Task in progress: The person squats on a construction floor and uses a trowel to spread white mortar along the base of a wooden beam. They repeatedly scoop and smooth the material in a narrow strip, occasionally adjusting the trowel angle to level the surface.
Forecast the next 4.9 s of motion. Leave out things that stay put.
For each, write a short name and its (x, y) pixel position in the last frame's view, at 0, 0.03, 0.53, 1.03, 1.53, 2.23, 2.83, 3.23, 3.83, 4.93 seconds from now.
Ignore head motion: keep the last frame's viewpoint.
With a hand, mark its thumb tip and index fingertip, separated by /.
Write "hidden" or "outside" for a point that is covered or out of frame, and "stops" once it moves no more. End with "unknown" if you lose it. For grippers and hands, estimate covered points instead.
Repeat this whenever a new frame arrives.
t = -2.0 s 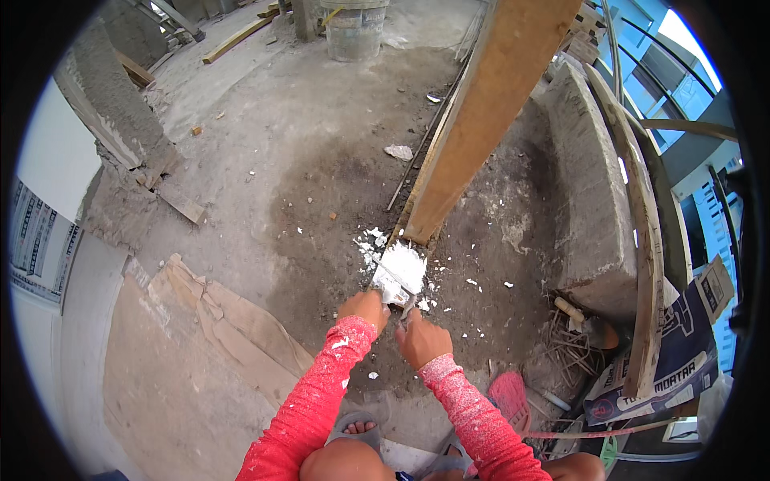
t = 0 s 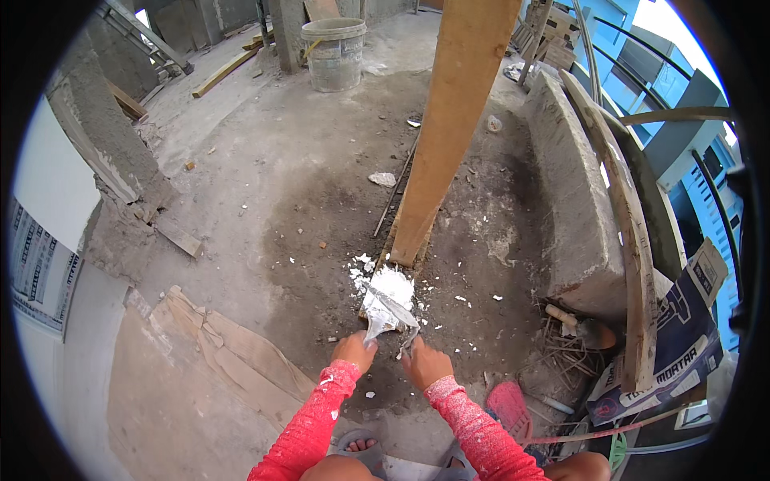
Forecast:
pointed metal trowel: (402, 315) (400, 320) (379, 317) (432, 299) (399, 329) (416, 313) (402, 323) (473, 290) (400, 323) (397, 322)
white-caked wide paintbrush: (379, 316) (380, 318) (370, 314) (381, 309) (368, 328) (388, 315) (382, 318) (374, 317) (382, 319) (383, 329)
left hand: (373, 341)/(366, 336) (374, 343)/(366, 339) (367, 331)/(359, 327) (367, 337)/(360, 335) (370, 335)/(371, 325) (383, 335)/(385, 336) (370, 344)/(370, 342) (359, 351)/(362, 349) (377, 333)/(380, 345) (383, 340)/(385, 350)
right hand: (407, 357)/(420, 351) (406, 362)/(419, 356) (406, 355)/(419, 348) (436, 349)/(449, 342) (430, 364)/(441, 354) (441, 343)/(451, 338) (417, 370)/(430, 358) (472, 338)/(483, 329) (414, 360)/(426, 355) (424, 353)/(427, 353)

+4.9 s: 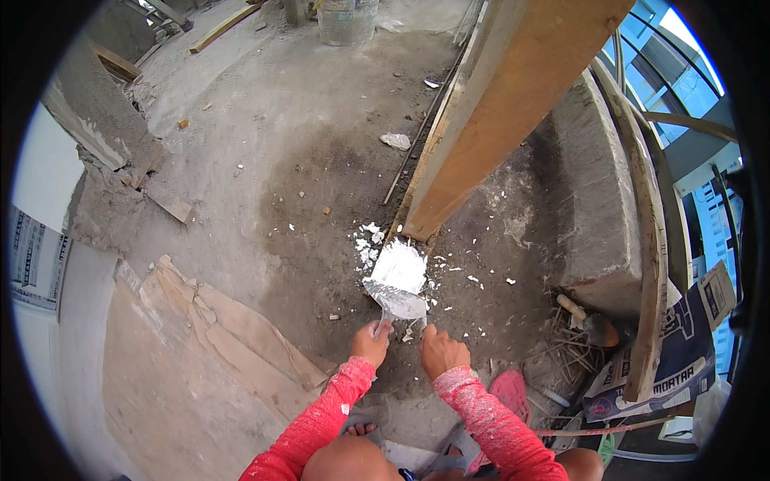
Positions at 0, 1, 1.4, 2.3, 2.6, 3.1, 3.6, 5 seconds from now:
pointed metal trowel: (404, 305) (408, 304) (413, 305) (413, 298) (415, 276) (415, 308) (416, 310) (415, 281)
white-caked wide paintbrush: (389, 311) (390, 308) (388, 306) (388, 301) (391, 294) (383, 305) (384, 305) (390, 292)
right hand: (431, 342)/(435, 341) (427, 343)/(436, 339) (427, 346)/(437, 338) (429, 340)/(437, 333) (426, 320)/(434, 314) (427, 350)/(437, 343) (429, 355)/(438, 346) (433, 322)/(436, 316)

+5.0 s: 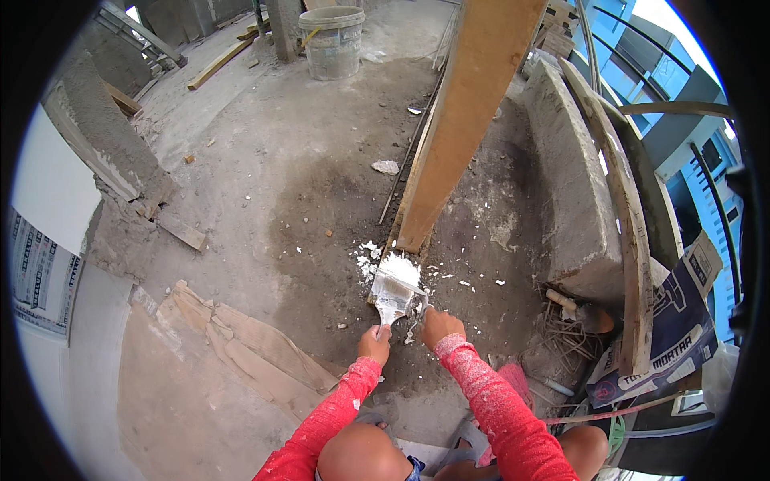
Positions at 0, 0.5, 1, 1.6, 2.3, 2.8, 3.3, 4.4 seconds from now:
pointed metal trowel: (411, 289) (416, 291) (416, 288) (416, 298) (394, 297) (397, 299) (395, 304) (432, 299)
left hand: (387, 324)/(387, 336) (389, 325)/(386, 337) (388, 325)/(385, 336) (372, 325)/(363, 310) stops
right hand: (430, 323)/(433, 318) (434, 328)/(438, 321) (432, 324)/(438, 319) (428, 345)/(438, 332) (411, 343)/(421, 332) (431, 329)/(433, 325) (421, 346)/(428, 334) (446, 342)/(454, 332)

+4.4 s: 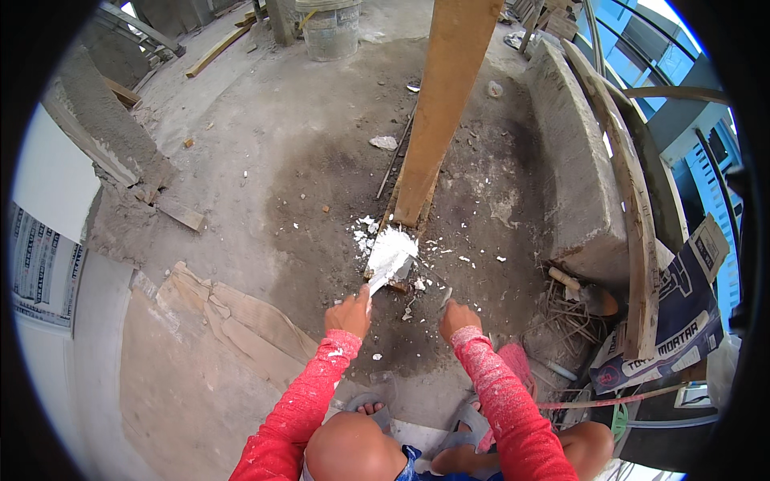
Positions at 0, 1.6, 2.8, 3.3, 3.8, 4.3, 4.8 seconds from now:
pointed metal trowel: (431, 274) (410, 294) (409, 277) (391, 260) (400, 276) stops
white-caked wide paintbrush: (383, 274) (380, 292) (383, 287) stops
left hand: (366, 305)/(364, 288) (377, 312)/(371, 324) (379, 307)/(371, 314) stops
right hand: (444, 319)/(453, 309) (423, 337)/(432, 329) (425, 320)/(433, 312) (410, 301)/(417, 294) (422, 311)/(429, 307) (424, 320)/(429, 314) (421, 314)/(427, 308)

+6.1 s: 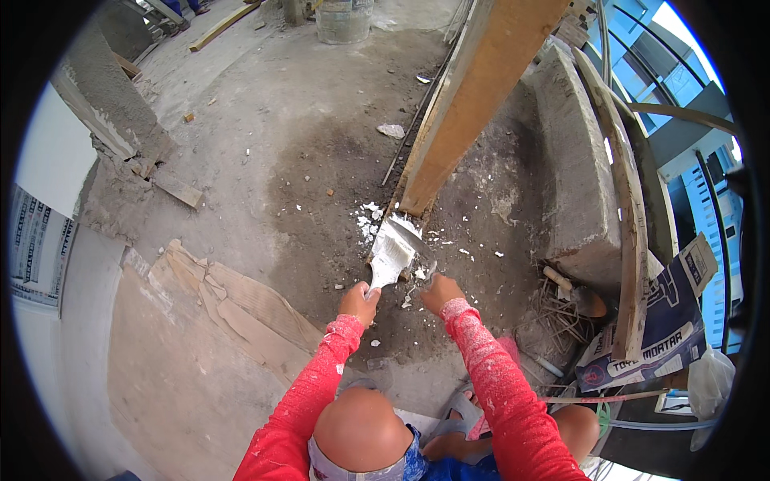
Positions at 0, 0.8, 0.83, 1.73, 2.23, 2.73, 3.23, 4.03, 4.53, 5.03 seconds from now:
pointed metal trowel: (417, 245) (409, 274) (410, 270) (425, 255) (399, 277) (396, 271) (406, 255) (392, 264) (392, 262) (396, 247)
white-caked wide paintbrush: (386, 267) (382, 268) (382, 267) (376, 253) (369, 262) stops
left hand: (377, 290)/(368, 295) (367, 304)/(360, 293) (367, 302)/(361, 292) (363, 286)/(360, 267) (356, 295)/(361, 273) (357, 293)/(361, 271) (362, 290)/(363, 270) (369, 290)/(366, 271) stops
right hand: (427, 290)/(436, 287) (416, 317)/(424, 312) (417, 314)/(425, 310) (423, 307)/(435, 304) (406, 316)/(413, 312) (400, 313)/(406, 311) (404, 302)/(412, 300) (396, 301)/(402, 298) (397, 295)/(402, 293) (403, 290)/(408, 286)

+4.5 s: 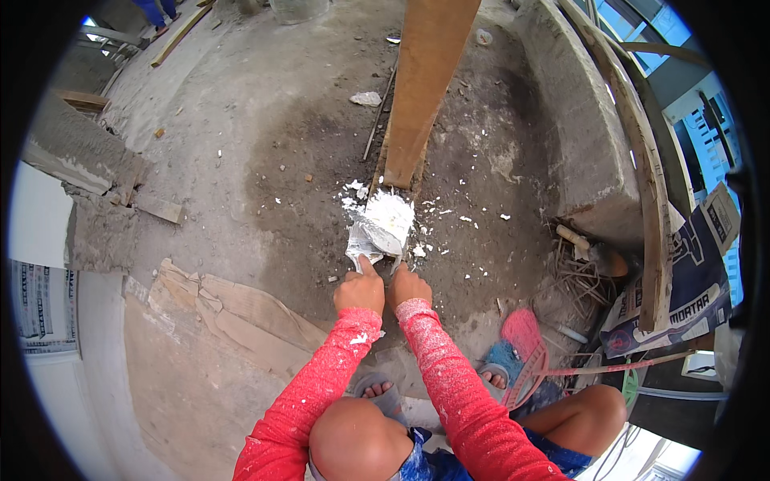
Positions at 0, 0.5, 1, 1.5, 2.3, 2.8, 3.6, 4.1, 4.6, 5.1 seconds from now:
pointed metal trowel: (386, 243) (388, 226) (394, 228) (408, 228) (387, 249) (377, 239) (423, 218) (394, 238) (408, 222) (398, 252)
white-caked wide paintbrush: (362, 245) (364, 245) (365, 244) (364, 248) (367, 250) (366, 250) (355, 233) (372, 246) (376, 241) (377, 260)
left hand: (365, 280)/(358, 258) (364, 279)/(357, 257) (364, 279)/(357, 258) (355, 284)/(349, 266) (350, 271)/(344, 273) (348, 267)/(340, 267) (340, 260)/(341, 249) (360, 276)/(355, 260) (362, 281)/(355, 264) (368, 281)/(377, 290)
right hand: (397, 278)/(402, 275) (402, 272)/(407, 267) (406, 275)/(411, 270) (406, 286)/(418, 281) (394, 302)/(404, 296) (398, 283)/(402, 278) (416, 279)/(427, 277) (412, 293)/(419, 288) (423, 280)/(427, 273) (414, 301)/(422, 293)

